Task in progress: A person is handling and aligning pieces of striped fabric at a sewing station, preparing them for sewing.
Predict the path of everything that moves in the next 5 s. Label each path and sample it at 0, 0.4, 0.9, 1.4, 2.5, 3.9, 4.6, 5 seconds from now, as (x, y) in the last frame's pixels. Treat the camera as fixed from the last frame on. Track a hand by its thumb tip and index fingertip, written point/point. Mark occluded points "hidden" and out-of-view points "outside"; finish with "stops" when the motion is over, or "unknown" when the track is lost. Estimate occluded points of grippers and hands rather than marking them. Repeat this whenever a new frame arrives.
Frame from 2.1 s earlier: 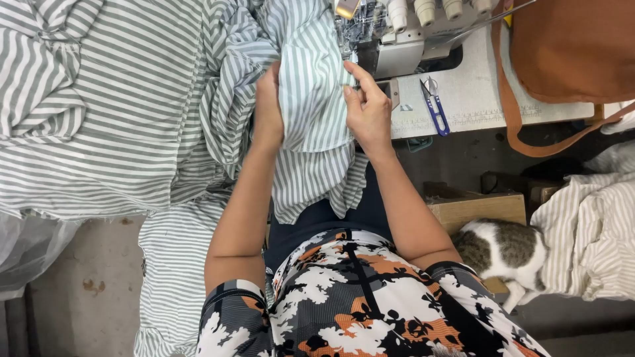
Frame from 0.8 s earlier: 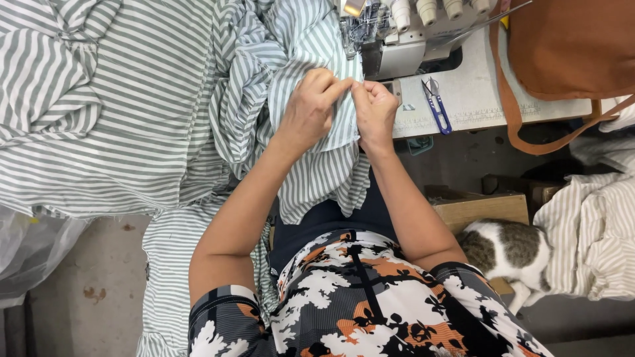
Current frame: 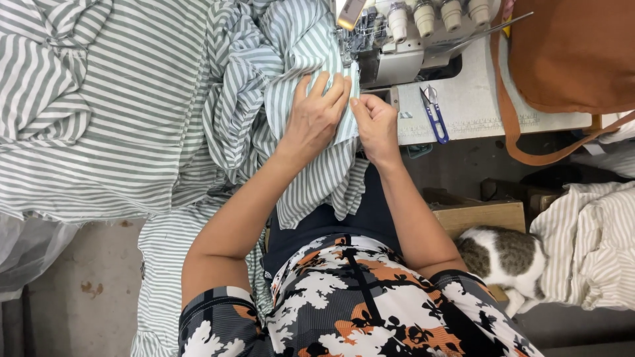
green-and-white striped garment: (290, 104) (289, 107) (287, 107) (284, 108) (304, 130) (291, 168) (300, 184) (300, 180)
left hand: (337, 96)/(350, 78) (327, 95)/(346, 74) (330, 88)/(343, 73) (328, 84)/(340, 69) (291, 159)/(277, 146) (336, 234)/(343, 227) (352, 251)/(364, 241) (355, 246)/(360, 245)
right hand: (357, 100)/(349, 104) (355, 96)/(351, 108) (356, 90)/(354, 105) (355, 83)/(365, 111) (364, 169)/(367, 170) (354, 221)/(353, 218) (363, 233)/(354, 225) (367, 232)/(356, 221)

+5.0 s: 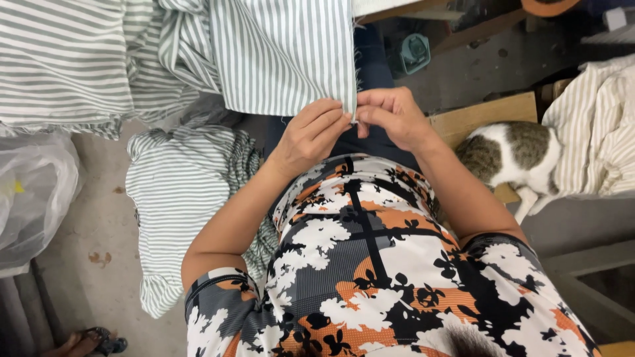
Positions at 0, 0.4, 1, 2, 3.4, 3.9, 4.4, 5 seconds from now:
green-and-white striped garment: (273, 48) (248, 2) (255, 2) outside outside outside outside outside
left hand: (346, 119)/(351, 117) (293, 95)/(299, 93) (341, 108)/(339, 114) (337, 105)/(337, 115) outside outside outside outside
right hand: (360, 113)/(346, 104) (355, 49)/(347, 40) (357, 2)/(354, 1) outside outside outside outside outside

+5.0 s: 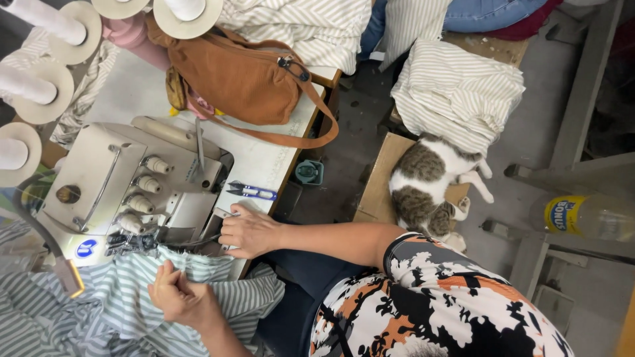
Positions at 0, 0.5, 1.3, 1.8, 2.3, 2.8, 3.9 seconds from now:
green-and-white striped garment: (149, 297) (150, 296) (141, 331) (160, 316) (153, 305) (162, 303) (151, 329)
left hand: (175, 282)/(183, 275) (181, 279)/(185, 276) outside (264, 308)/(273, 309) (234, 316)/(236, 314) (202, 346)/(212, 351) (264, 328)/(274, 321)
right hand: (222, 253)/(231, 242) (222, 252)/(229, 239) (213, 253)/(227, 240) (215, 244)/(203, 238) (221, 241)/(219, 238) (212, 245)/(213, 243) (226, 249)/(222, 246)

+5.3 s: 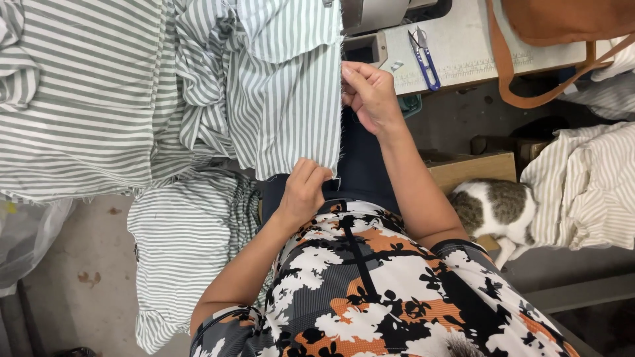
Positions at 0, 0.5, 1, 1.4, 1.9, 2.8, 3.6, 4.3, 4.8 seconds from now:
green-and-white striped garment: (273, 84) (270, 73) (264, 53) (262, 48) (259, 57) (255, 37) (262, 72) (261, 56) (262, 50)
left hand: (317, 169)/(327, 178) (316, 94)/(323, 106) (310, 62)/(325, 65) (316, 43)/(329, 46) (300, 43)/(311, 45) outside (301, 82)/(317, 82) (325, 51)/(329, 53) (336, 58)/(337, 58)
right hand: (343, 70)/(333, 66) (333, 75)/(330, 74) (334, 77)/(328, 76) (337, 58)/(333, 49) (329, 29)/(330, 35) (357, 43)/(344, 42) (327, 55)/(323, 42) (330, 52)/(322, 44) (338, 57)/(330, 53)

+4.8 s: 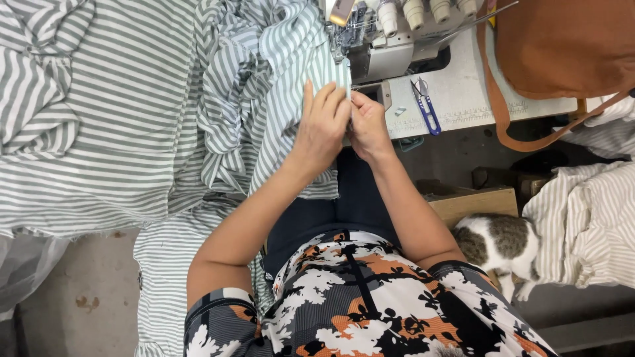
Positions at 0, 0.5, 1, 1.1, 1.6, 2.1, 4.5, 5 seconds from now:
green-and-white striped garment: (276, 97) (276, 98) (274, 103) (274, 103) (271, 105) (262, 102) (303, 236) (328, 229)
blue thread snips: (425, 106) (425, 106) (425, 106) (425, 106) (423, 104) (426, 118) (417, 124) (417, 124)
left hand: (344, 108)/(345, 108) (349, 133)/(348, 140) (338, 87)/(336, 110) (334, 77)/(335, 101) (319, 83)/(336, 67) (319, 58)/(319, 51) (34, 292)/(53, 308) (288, 187)/(293, 187)
right hand: (345, 102)/(338, 98) (347, 100)/(341, 97) (352, 88)/(353, 107) (353, 89)/(340, 104) (419, 114)/(424, 105) (436, 130)/(434, 129) (392, 196)/(404, 186) (368, 207)/(371, 189)

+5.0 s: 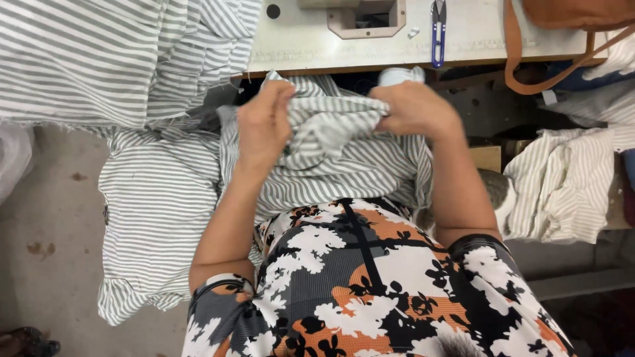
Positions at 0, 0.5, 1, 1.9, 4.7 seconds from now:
green-and-white striped garment: (327, 149) (329, 147) (331, 128) (321, 143) (307, 106)
left hand: (290, 92)/(296, 93) (271, 98)/(281, 93) (275, 51)/(277, 38) (336, 85)/(335, 86) unknown
right hand: (370, 132)/(375, 113) (374, 104)/(377, 104) (407, 38)/(423, 66) (348, 47)/(343, 43) (344, 62)/(343, 59)

